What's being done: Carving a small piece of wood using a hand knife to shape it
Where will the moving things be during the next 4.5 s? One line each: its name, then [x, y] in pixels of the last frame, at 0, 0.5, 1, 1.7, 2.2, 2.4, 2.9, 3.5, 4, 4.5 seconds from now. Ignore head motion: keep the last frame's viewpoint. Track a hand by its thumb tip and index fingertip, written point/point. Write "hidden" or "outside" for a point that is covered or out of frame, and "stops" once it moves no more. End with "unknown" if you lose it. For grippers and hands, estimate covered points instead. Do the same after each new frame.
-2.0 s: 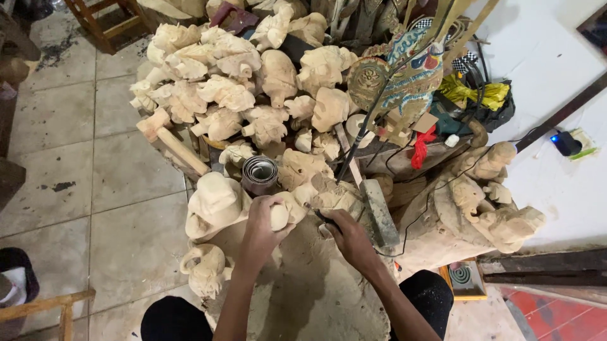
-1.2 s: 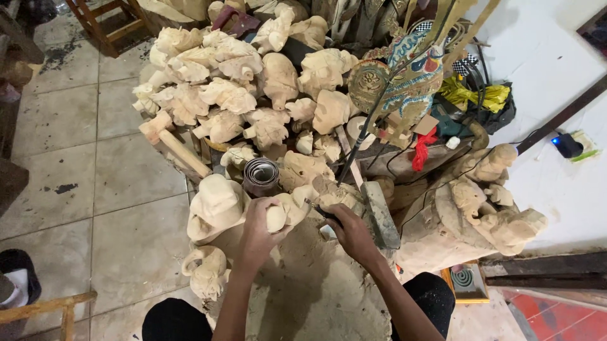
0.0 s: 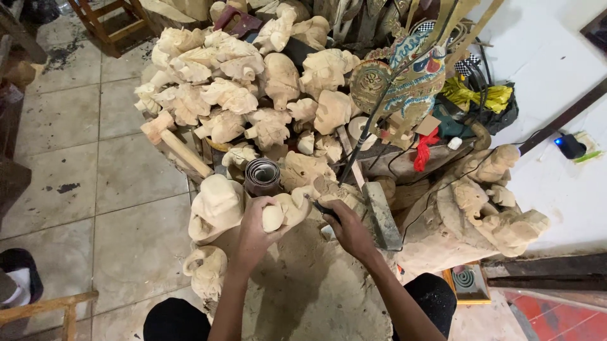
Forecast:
black corded rotary carving tool: [326, 211] [324, 214] [323, 214] [320, 215] [319, 215] [319, 215] [318, 215] [317, 219] [328, 213] [320, 222]
right hand: [324, 215]/[320, 207] [322, 218]/[317, 209] [321, 217]/[317, 206] [317, 217]/[315, 207] [316, 219]/[316, 207] [317, 220]/[316, 208] [314, 218]/[314, 212] [314, 222]/[311, 215] [326, 213]/[322, 202] [321, 223]/[315, 214]

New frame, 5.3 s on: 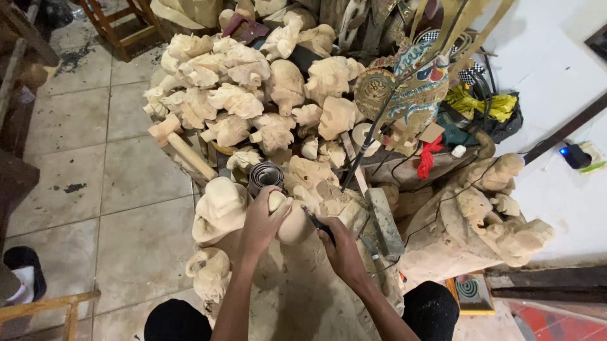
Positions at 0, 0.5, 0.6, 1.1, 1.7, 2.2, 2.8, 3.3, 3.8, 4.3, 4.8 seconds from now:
black corded rotary carving tool: [320, 224] [320, 226] [321, 222] [316, 225] [312, 222] [314, 222] [316, 227] [313, 234] [343, 216] [350, 213] [351, 212]
right hand: [320, 232]/[316, 217] [318, 231]/[314, 217] [322, 227]/[318, 216] [317, 230]/[314, 219] [316, 223]/[312, 214] [322, 224]/[316, 216] [321, 232]/[315, 223] [318, 234]/[311, 226] [340, 219]/[341, 215] [353, 230]/[356, 196] [352, 226]/[350, 196]

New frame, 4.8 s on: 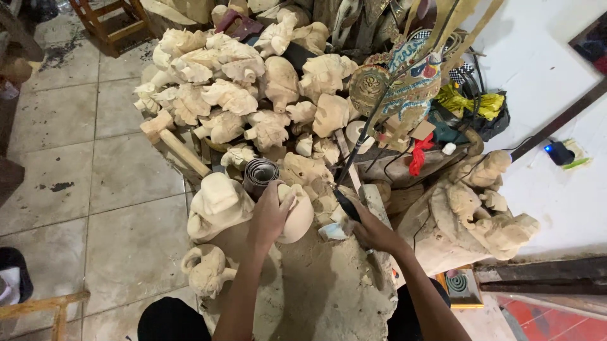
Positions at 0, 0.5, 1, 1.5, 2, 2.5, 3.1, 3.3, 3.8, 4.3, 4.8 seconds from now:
pale wooden puppet head carving: [295, 214] [296, 214] [296, 215] [298, 223] [307, 223] stops
black corded rotary carving tool: [348, 207] [347, 205] [344, 218] [356, 224] stops
small piece of sandpaper: [332, 231] [332, 231] [332, 231] [333, 231] [339, 217] [322, 212] hidden hidden hidden hidden hidden
left hand: [293, 190]/[284, 184] [294, 189]/[284, 184] [290, 189]/[282, 186] [279, 195]/[279, 192] [307, 213]/[292, 201] [301, 232]/[294, 216] [301, 225]/[298, 217] stops
right hand: [347, 222]/[345, 192] [355, 228]/[350, 187] [351, 240]/[351, 211] [329, 242]/[331, 240] [339, 220]/[335, 219] [323, 225]/[316, 213] [327, 212]/[319, 211] [316, 219]/[308, 216] [321, 217]/[315, 216] [327, 223]/[303, 235] [323, 222]/[311, 224]

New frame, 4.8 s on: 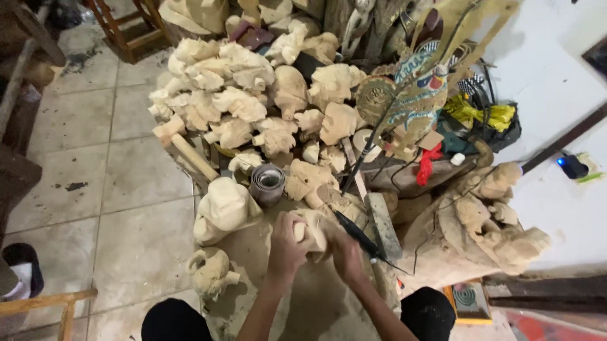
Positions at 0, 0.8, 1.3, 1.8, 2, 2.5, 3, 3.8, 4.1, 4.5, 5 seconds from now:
left hand: [305, 231]/[301, 224] [304, 232]/[301, 223] [301, 230]/[298, 225] [296, 227]/[295, 224] [309, 218]/[297, 222] [310, 234]/[304, 214] [308, 223]/[307, 207] [305, 222]/[302, 204] [302, 222]/[301, 204] [301, 230]/[296, 203] [305, 229]/[298, 201]
right hand: [328, 229]/[316, 230] [326, 218]/[319, 218] [329, 224]/[318, 221] [344, 244]/[328, 261] [326, 238]/[319, 223] [327, 225]/[320, 212] [319, 228]/[314, 217] [314, 236]/[313, 219] [318, 237]/[312, 223] [324, 222]/[316, 215] [324, 220]/[317, 219]

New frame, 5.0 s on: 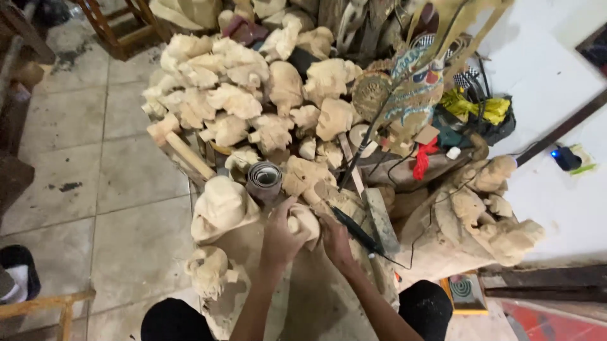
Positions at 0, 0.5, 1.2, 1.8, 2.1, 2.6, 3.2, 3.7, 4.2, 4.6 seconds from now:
small piece of sandpaper: hidden hidden hidden hidden hidden hidden hidden hidden [320, 215] [303, 215]
left hand: [302, 226]/[295, 198] [302, 230]/[292, 197] [298, 224]/[296, 195] [301, 221]/[297, 205] [302, 218]/[295, 203] [299, 221]/[292, 205] [296, 224]/[289, 204] [298, 222]/[296, 205] [300, 222]/[297, 211] [301, 223]/[288, 201]
right hand: [322, 217]/[314, 216] [320, 219]/[314, 210] [323, 227]/[315, 216] [325, 227]/[316, 214] [322, 226]/[313, 216] [326, 226]/[320, 214] [324, 217]/[317, 206] [319, 227]/[311, 212] [319, 222]/[314, 207] [322, 223]/[301, 215]

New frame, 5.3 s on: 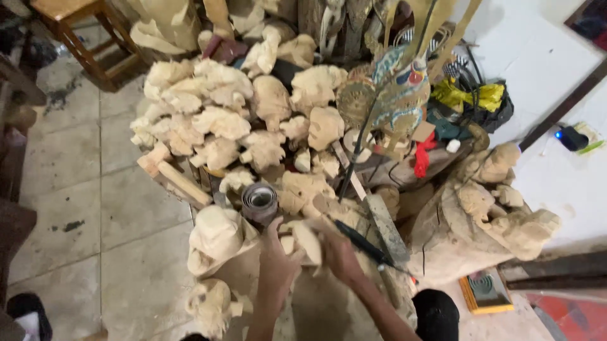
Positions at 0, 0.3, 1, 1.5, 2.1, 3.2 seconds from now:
right hand: [320, 234]/[305, 230] [311, 249]/[297, 235] [334, 245]/[326, 230] [319, 242]/[315, 222] [310, 241]/[300, 232] [306, 253]/[299, 237]

